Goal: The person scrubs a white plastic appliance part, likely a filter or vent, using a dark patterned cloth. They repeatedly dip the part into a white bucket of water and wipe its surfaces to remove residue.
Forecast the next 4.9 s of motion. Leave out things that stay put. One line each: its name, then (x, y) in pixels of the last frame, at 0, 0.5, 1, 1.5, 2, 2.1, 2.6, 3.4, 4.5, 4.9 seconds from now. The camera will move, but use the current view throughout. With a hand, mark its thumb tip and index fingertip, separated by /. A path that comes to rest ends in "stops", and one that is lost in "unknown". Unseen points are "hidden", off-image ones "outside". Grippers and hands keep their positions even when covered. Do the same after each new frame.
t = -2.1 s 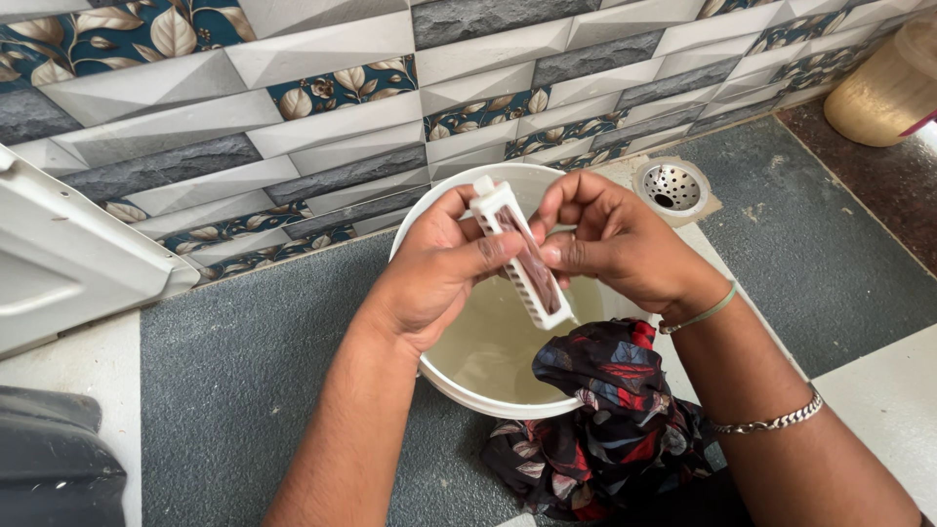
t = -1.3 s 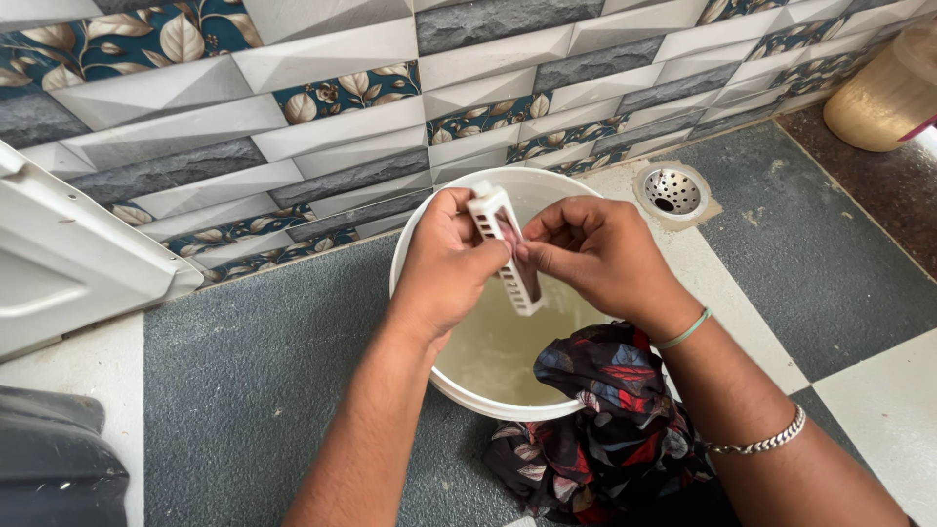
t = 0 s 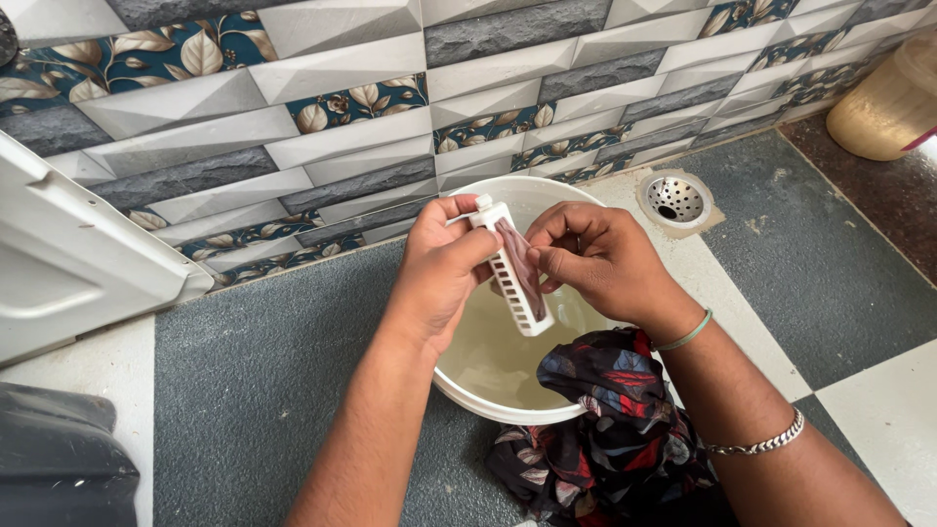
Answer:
white plastic lint filter with pink mesh: (512, 266) (518, 264) (524, 260) (521, 266) (524, 268) (528, 267) (533, 241) (516, 238) (522, 224) (523, 227)
left hand: (492, 234)/(479, 203) (497, 233)/(487, 208) (496, 237)/(497, 228) (495, 238)/(471, 202) (495, 237)/(479, 204) (497, 236)/(482, 202) (519, 223)/(513, 253) (508, 215)/(511, 202) (512, 229)/(518, 210) (509, 228)/(519, 211)
right hand: (536, 258)/(533, 253) (538, 254)/(535, 250) (544, 249)/(543, 244) (540, 251)/(539, 245) (541, 251)/(539, 247) (543, 249)/(541, 246) (555, 232)/(559, 229) (549, 247)/(537, 244) (552, 256)/(542, 219) (556, 234)/(535, 237)

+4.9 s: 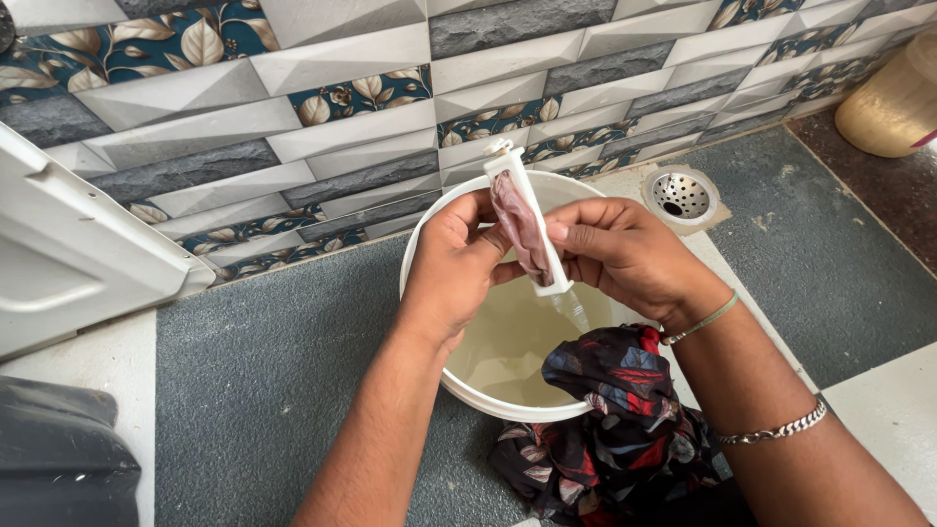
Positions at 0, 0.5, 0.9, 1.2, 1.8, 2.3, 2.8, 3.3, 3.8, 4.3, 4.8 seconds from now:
white plastic lint filter with pink mesh: (527, 221) (528, 221) (526, 223) (519, 219) (521, 214) (508, 221) (510, 239) (509, 241) (510, 240) (517, 244) (518, 252)
left hand: (513, 222)/(523, 205) (516, 224)/(525, 204) (514, 222)/(519, 208) (503, 215)/(515, 202) (507, 206)/(515, 197) (509, 216)/(506, 206) (513, 238)/(511, 220) (508, 231)/(509, 215) (503, 229)/(510, 215) (509, 235)/(507, 228) (529, 226)/(510, 242)
right hand: (561, 229)/(539, 231) (570, 233)/(548, 204) (553, 242)/(553, 210) (568, 242)/(561, 182) (577, 248)/(570, 180) (573, 206)/(571, 211) (567, 216)/(557, 219) (553, 224)/(546, 229) (552, 225)/(549, 212) (545, 237)/(549, 216) (556, 232)/(554, 201)

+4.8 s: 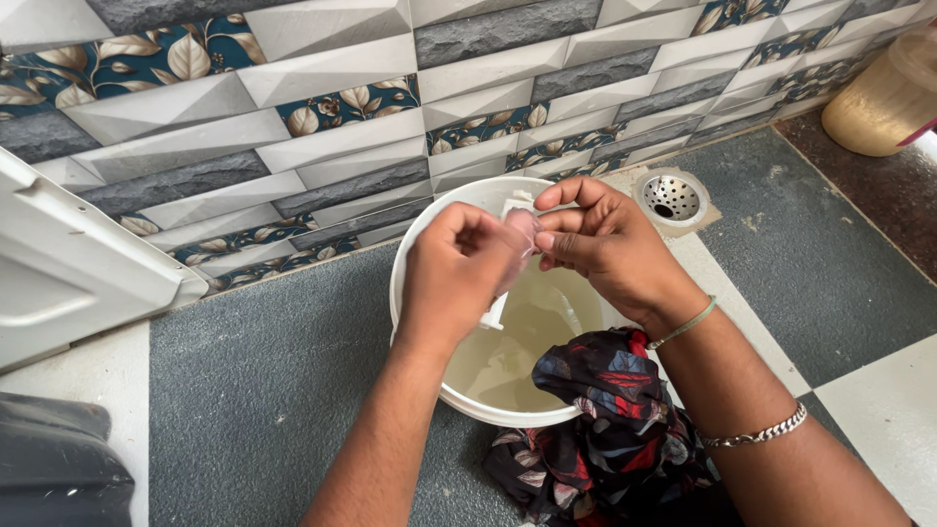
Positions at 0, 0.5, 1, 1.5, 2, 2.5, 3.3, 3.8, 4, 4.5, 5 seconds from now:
white plastic lint filter with pink mesh: (508, 258) (532, 252) (526, 251) (526, 259) (523, 265) (529, 266) (521, 249) (513, 257) (518, 244) (538, 266) (525, 258)
left hand: (518, 232)/(500, 247) (513, 240)/(520, 239) (514, 237)/(526, 252) (521, 225)/(506, 237) (499, 226)/(511, 228) (507, 234)/(503, 224) (520, 234)/(503, 226) (510, 231)/(521, 236) (517, 232)/(520, 237) (523, 244)/(517, 237) (511, 226)/(512, 237)
right hand: (545, 237)/(543, 207) (546, 227)/(546, 203) (548, 222)/(542, 200) (535, 228)/(530, 244) (541, 228)/(533, 241) (545, 219)/(529, 234) (541, 229)/(536, 236) (556, 221)/(543, 229) (543, 233)/(538, 240) (549, 222)/(540, 232) (530, 250)/(525, 240)

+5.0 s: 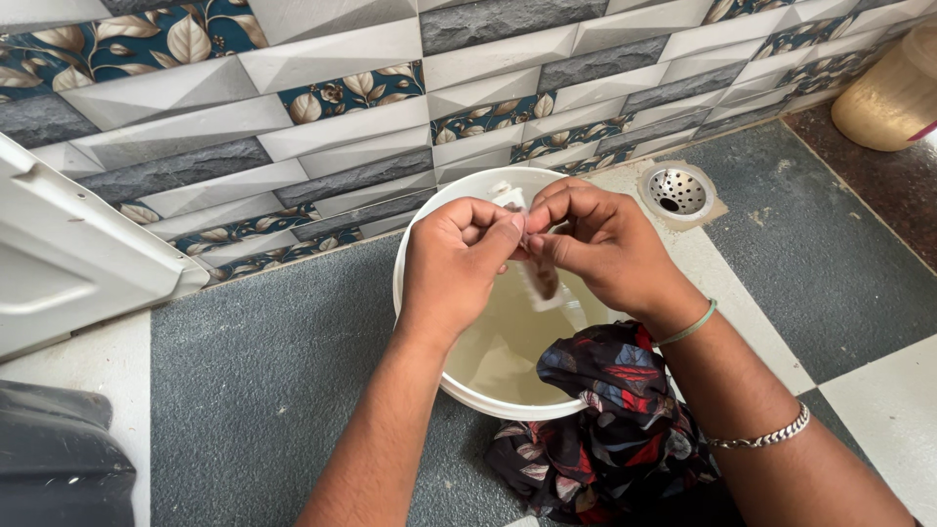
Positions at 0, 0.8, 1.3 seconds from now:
left hand: (517, 218)/(517, 229) (475, 196)/(477, 179) (489, 214)/(481, 210)
right hand: (535, 243)/(531, 232) (551, 243)/(547, 223) (555, 260)/(544, 245)

